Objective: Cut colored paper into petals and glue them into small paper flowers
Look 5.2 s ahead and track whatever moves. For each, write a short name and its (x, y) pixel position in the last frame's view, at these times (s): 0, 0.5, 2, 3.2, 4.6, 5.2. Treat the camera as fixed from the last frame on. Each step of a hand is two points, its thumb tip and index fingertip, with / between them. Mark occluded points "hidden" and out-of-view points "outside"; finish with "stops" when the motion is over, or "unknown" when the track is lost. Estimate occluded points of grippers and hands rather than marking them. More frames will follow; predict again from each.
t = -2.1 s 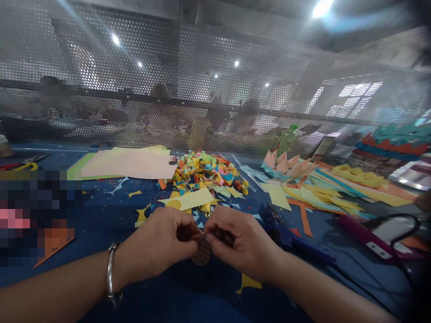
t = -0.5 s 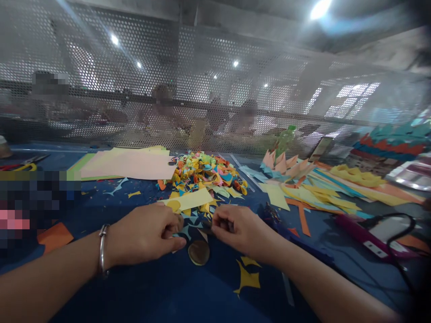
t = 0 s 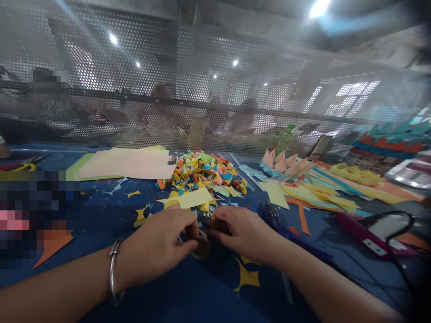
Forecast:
small yellow paper circle: hidden (197, 231) (204, 218) (200, 225) (201, 224) (203, 230)
left hand: (195, 242)/(194, 240) (190, 224)/(188, 224) (209, 224)/(200, 225) (196, 231)/(194, 237) (194, 231)/(191, 235) (200, 237)/(203, 238)
right hand: (219, 233)/(218, 234) (220, 232)/(220, 233) (213, 225)/(208, 227) (210, 230)/(211, 234) (215, 233)/(216, 235) (216, 232)/(215, 234)

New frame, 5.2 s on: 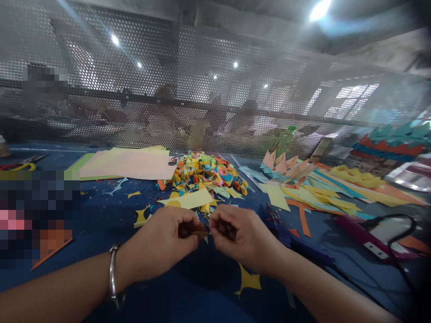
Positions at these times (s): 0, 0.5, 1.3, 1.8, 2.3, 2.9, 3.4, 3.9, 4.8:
small yellow paper circle: (204, 232) (202, 229) (204, 225) (203, 222) (202, 223) (202, 222) (201, 223) (202, 225) (206, 225)
left hand: (201, 239)/(204, 240) (208, 216)/(199, 223) (207, 225)/(200, 234) (211, 222)/(206, 231) (214, 233)/(212, 237) (207, 233)/(208, 240) (202, 232)/(202, 237) (200, 233)/(202, 238) (215, 227)/(206, 242)
right hand: (218, 234)/(217, 237) (211, 235)/(204, 233) (212, 228)/(212, 231) (210, 232)/(209, 237) (210, 229)/(213, 233) (210, 227)/(210, 226) (209, 227)/(209, 228) (212, 230)/(210, 231) (211, 226)/(217, 230)

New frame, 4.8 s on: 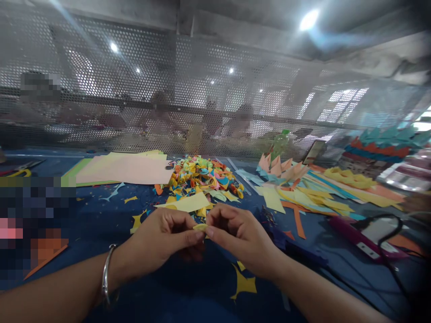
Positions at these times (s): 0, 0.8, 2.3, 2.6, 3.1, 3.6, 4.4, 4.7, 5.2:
left hand: (209, 231)/(201, 246) (175, 251)/(179, 247) (202, 231)/(191, 219) (200, 232)/(188, 220) (199, 236)/(191, 223) (197, 236)/(191, 222) (203, 226)/(192, 206) (203, 227)/(191, 211) (202, 224)/(187, 205)
right hand: (206, 230)/(212, 234) (206, 230)/(212, 234) (206, 235)/(207, 237) (207, 235)/(202, 235) (208, 234)/(204, 239) (206, 232)/(203, 236) (206, 231)/(204, 234) stops

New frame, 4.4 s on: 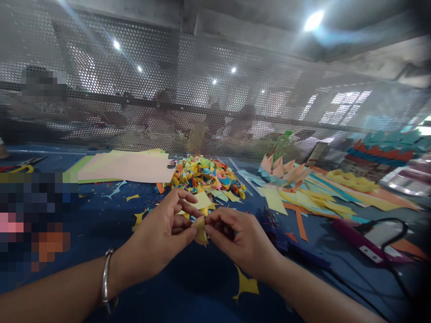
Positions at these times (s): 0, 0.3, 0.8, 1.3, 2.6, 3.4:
small yellow paper circle: (200, 230) (202, 228) (202, 227) (203, 220) (209, 219) (202, 223)
left hand: (207, 226)/(196, 205) (207, 227)/(194, 210) (207, 224)/(190, 204) (207, 220)/(189, 208) (206, 222)/(205, 224) (204, 222)/(197, 221)
right hand: (209, 230)/(207, 234) (210, 229)/(209, 235) (209, 227)/(210, 234) (213, 226)/(212, 231) (218, 225)/(214, 214) (290, 246)/(281, 227)

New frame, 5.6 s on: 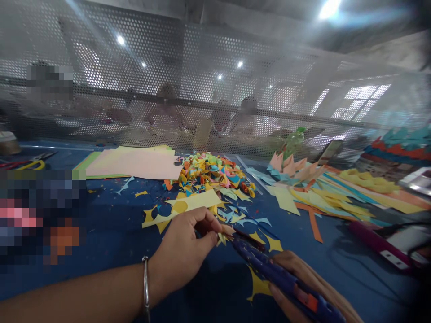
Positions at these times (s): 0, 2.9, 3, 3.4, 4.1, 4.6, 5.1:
small yellow paper circle: (223, 233) (222, 221) (221, 222) (218, 217) (215, 218) (223, 217) (222, 218)
blue hot glue gun: hidden hidden (310, 255) (292, 234) (299, 236) stops
left hand: (219, 237)/(221, 236) (228, 224)/(219, 215) (227, 222)/(218, 210) (226, 220)/(219, 214) (221, 219)/(215, 216) (229, 220)/(225, 217) (224, 216)/(220, 218)

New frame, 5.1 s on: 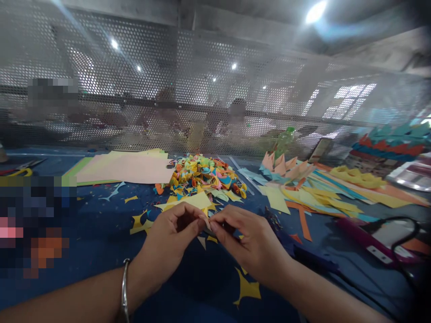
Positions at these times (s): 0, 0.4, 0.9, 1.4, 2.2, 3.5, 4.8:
left hand: (208, 219)/(206, 222) (207, 217)/(210, 216) (209, 218)/(213, 216) (210, 220)/(214, 217) (207, 221)/(213, 219) (207, 220)/(206, 215) (203, 224)/(204, 220)

